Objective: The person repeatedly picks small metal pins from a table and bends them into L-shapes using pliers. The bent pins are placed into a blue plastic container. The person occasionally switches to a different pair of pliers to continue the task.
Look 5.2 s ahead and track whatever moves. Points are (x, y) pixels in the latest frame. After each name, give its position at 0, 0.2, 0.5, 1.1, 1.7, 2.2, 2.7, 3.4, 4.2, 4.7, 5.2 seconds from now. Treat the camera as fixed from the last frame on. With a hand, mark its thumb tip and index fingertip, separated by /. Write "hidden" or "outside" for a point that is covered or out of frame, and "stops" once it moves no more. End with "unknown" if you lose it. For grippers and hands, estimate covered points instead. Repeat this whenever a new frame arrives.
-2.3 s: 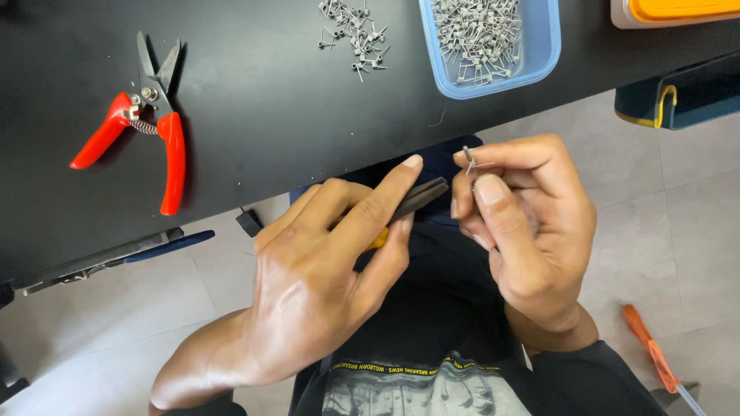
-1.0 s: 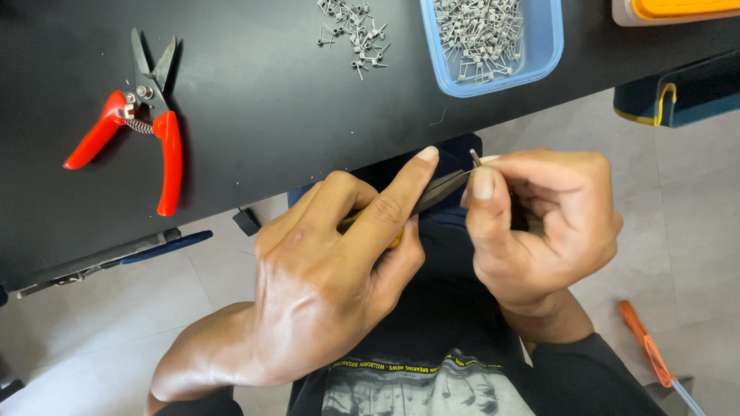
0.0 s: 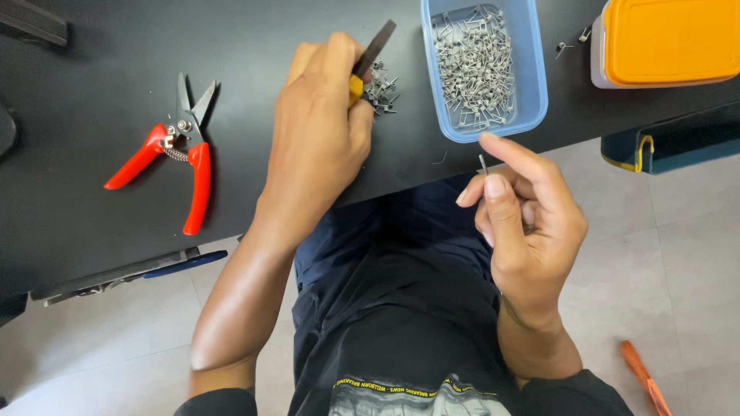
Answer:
yellow-handled pliers: (360, 74) (344, 130) (304, 180) (296, 217) (337, 220) (348, 222) (373, 227) (405, 229) (391, 246) (409, 237) (400, 252)
black-handled metal rod tool: (488, 180) (477, 184) (435, 203) (386, 223) (405, 206) (419, 205) (449, 196) (486, 223) (459, 225) (466, 233) (479, 236)
small coiled metal pin: hidden hidden hidden (346, 187) (379, 177) (392, 184) (428, 176) (451, 195) (448, 208) (458, 211) (472, 219)
small bunch of metal pins: hidden (353, 139) (344, 163) stops
left hand: (346, 111)/(355, 84) (326, 161)/(340, 142) (305, 181)/(310, 154) (331, 194)/(328, 192) (350, 189)/(358, 184) (369, 216)/(374, 182) (397, 234)/(408, 183) (401, 233)/(414, 194) (394, 241)/(404, 207) (397, 227)/(424, 201) (387, 240)/(417, 215)
right hand: (494, 177)/(488, 140) (481, 186)/(470, 157) (432, 199)/(415, 176) (385, 207)/(360, 193) (395, 185)/(371, 166) (408, 192)/(390, 176) (442, 188)/(424, 169) (460, 205)/(468, 191) (461, 215)/(458, 207) (473, 217)/(476, 211) (479, 204)/(465, 222)

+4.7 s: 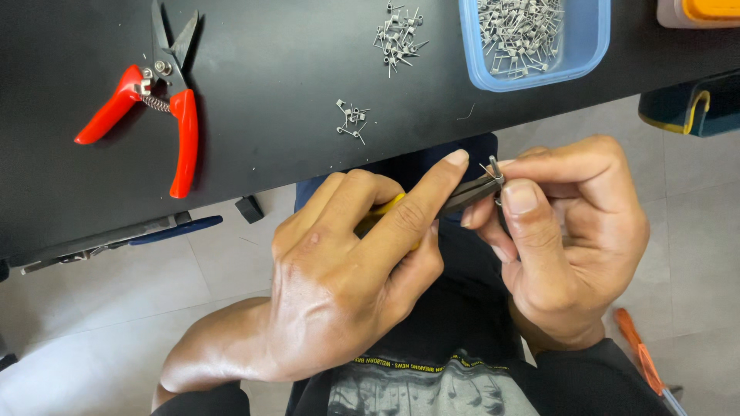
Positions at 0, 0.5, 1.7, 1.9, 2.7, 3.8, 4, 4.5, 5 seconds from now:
yellow-handled pliers: (434, 206) (423, 224) (335, 112) (319, 112) (358, 202) (405, 220) (402, 222) (423, 209) (419, 226)
black-handled metal rod tool: (502, 202) (520, 206) (485, 137) (425, 145) (460, 200) (501, 210) (499, 211) (494, 200) (504, 210)
small coiled metal pin: (495, 176) (513, 186) hidden hidden hidden hidden hidden hidden hidden
small coiled metal pin: hidden hidden hidden hidden (431, 171) (485, 183) (482, 182) (487, 177) (494, 186)
left hand: (418, 194)/(455, 162) (406, 209)/(447, 180) (327, 117)/(337, 102) (330, 110)/(323, 109) (406, 175)/(410, 178) (402, 206)/(431, 169) (405, 211)/(428, 169) (408, 195)/(445, 161) (415, 212)/(447, 174)
right hand: (514, 183)/(515, 176) (523, 167)/(503, 190) (488, 131)/(479, 88) (431, 144)/(411, 108) (448, 183)/(424, 160) (502, 180)/(492, 187) (502, 183)/(489, 181) (509, 182)/(510, 175) (513, 182)/(499, 190)

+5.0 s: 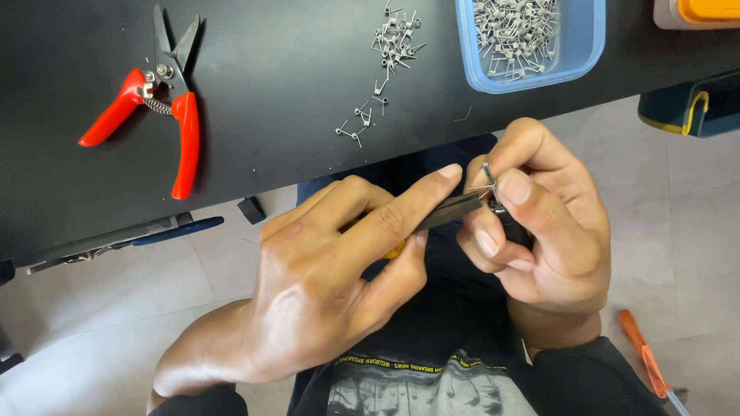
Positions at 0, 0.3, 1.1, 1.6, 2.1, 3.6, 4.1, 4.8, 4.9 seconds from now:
yellow-handled pliers: (416, 226) (411, 223) (172, 145) (178, 196) (461, 257) (322, 155) (296, 169) (380, 188) (383, 188)
red-handled snips: (160, 97) (160, 97) (160, 97) (163, 170) (507, 222) (202, 100) stops
black-handled metal rod tool: (501, 210) (497, 210) (572, 215) (583, 207) (585, 190) (487, 187) (427, 204) (483, 188) (487, 190)
small coiled metal pin: (490, 187) (485, 187) (577, 189) (617, 171) (607, 167) hidden hidden hidden hidden
small coiled metal pin: hidden hidden hidden hidden hidden hidden (372, 152) (433, 144) (440, 146)
left hand: (412, 213)/(443, 174) (399, 209)/(431, 175) (246, 124)/(168, 59) (121, 223)/(223, 143) (519, 274)/(510, 195) (338, 143)/(325, 122) (353, 162)/(358, 154) (374, 186)/(394, 138) (380, 192)/(397, 138)
right hand: (509, 183)/(496, 191) (498, 173)/(487, 194) (606, 186)/(603, 189) (641, 180)/(613, 185) (641, 166)/(607, 179) (483, 148)/(477, 121) (411, 172)/(397, 162) (440, 151)/(451, 140) (445, 152)/(456, 142)

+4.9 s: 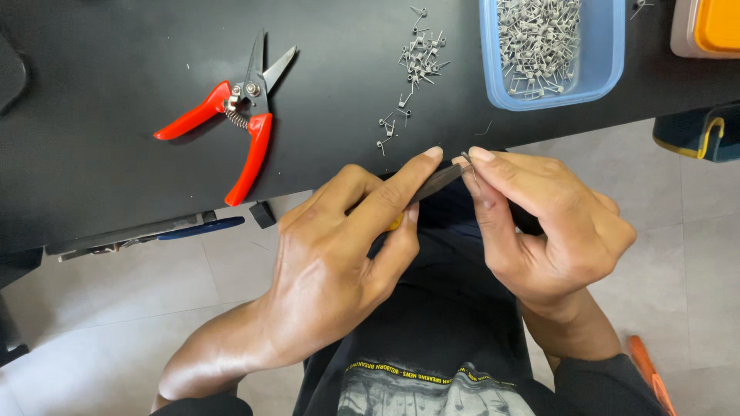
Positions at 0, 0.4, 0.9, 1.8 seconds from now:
yellow-handled pliers: (413, 201) (422, 223) (422, 219) (452, 227)
black-handled metal rod tool: (513, 208) (516, 213) (496, 202) (523, 221)
small coiled metal pin: (469, 164) (482, 181) (487, 184) (516, 200)
left hand: (409, 204)/(430, 155) (413, 222)/(435, 180) (425, 213)/(442, 173) (436, 215)/(473, 184)
right hand: (474, 170)/(485, 161) (492, 189)/(508, 176) (500, 193)/(495, 179) (533, 195)/(524, 200)

